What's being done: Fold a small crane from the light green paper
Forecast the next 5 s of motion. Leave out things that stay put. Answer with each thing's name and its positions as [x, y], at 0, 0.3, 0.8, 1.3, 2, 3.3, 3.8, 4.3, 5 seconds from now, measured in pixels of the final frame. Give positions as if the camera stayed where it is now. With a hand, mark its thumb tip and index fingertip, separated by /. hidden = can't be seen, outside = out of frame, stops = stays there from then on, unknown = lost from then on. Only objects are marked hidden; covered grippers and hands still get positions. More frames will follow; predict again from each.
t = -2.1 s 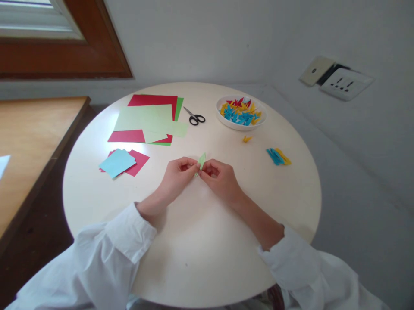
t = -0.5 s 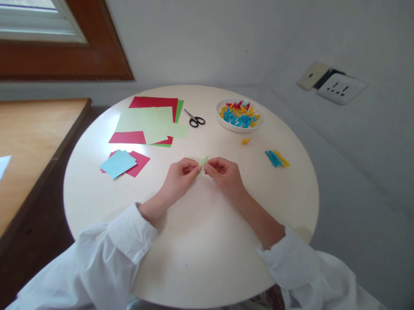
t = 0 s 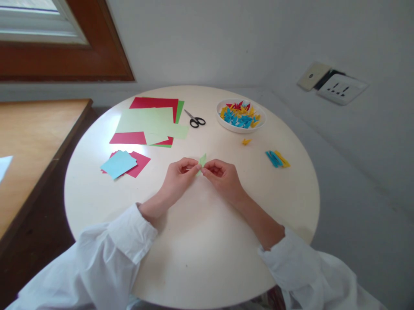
right hand: [201, 170]/[203, 172] [204, 166]/[206, 165] [204, 166]/[204, 167] [205, 166]/[204, 167] [205, 166]/[205, 166] [204, 167]/[200, 169] [205, 168]/[197, 169] [205, 165]/[203, 163] [205, 167]/[203, 163]

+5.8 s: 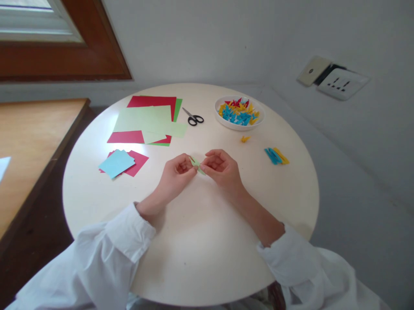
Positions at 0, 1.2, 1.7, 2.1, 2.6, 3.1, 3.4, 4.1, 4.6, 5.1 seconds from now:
left hand: [198, 168]/[194, 172] [200, 163]/[195, 173] [194, 159]/[189, 171] [193, 157]/[193, 162] [184, 148]/[188, 155] [198, 158]/[191, 169] [197, 158]/[191, 169] [198, 163]/[194, 155] [200, 168]/[200, 164] [202, 167]/[198, 169]
right hand: [199, 166]/[207, 157] [194, 169]/[197, 176] [192, 172]/[194, 172] [191, 172]/[195, 175] [192, 171]/[195, 174] [198, 166]/[196, 169] [197, 169]/[199, 166] [201, 172]/[195, 170] [204, 167]/[201, 165] [200, 169]/[201, 166]

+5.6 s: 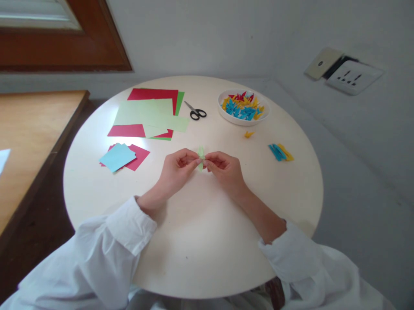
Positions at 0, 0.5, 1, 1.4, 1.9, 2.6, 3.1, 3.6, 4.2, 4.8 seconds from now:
left hand: [204, 160]/[200, 163] [202, 160]/[197, 163] [203, 163]/[197, 166] [208, 162]/[198, 163] [210, 162]/[199, 162] [209, 165]/[203, 161] [201, 159]/[201, 159] [203, 158]/[199, 161] [199, 156]/[196, 162] [201, 158]/[197, 154]
right hand: [202, 162]/[203, 161] [202, 161]/[204, 161] [199, 160]/[207, 151] [202, 157]/[204, 160] [204, 157]/[203, 161] [203, 158]/[204, 164] [197, 164]/[200, 161] [204, 161]/[203, 165] [208, 166]/[194, 162] [205, 164]/[198, 163]

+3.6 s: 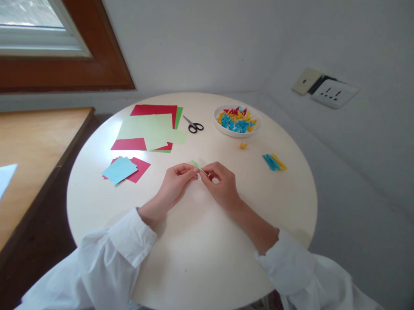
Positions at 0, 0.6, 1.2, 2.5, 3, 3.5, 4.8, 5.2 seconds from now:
light green folded paper: [197, 166] [196, 169] [199, 175] [200, 167] [200, 167] [200, 167] [202, 169] [201, 172]
right hand: [202, 172]/[201, 176] [206, 177]/[193, 174] [203, 175]/[196, 175] [201, 172]/[200, 172] [201, 171]/[203, 172] stops

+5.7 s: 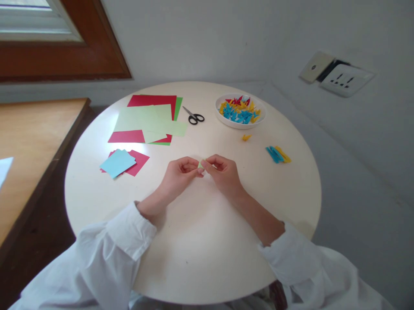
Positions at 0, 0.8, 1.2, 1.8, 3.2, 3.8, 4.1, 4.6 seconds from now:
left hand: [207, 168]/[202, 168] [202, 162]/[199, 162] [201, 163]/[199, 164] [200, 165]/[197, 164] [202, 163]/[194, 163] [204, 165]/[199, 165] [200, 164]/[198, 164] [199, 168]/[199, 168]

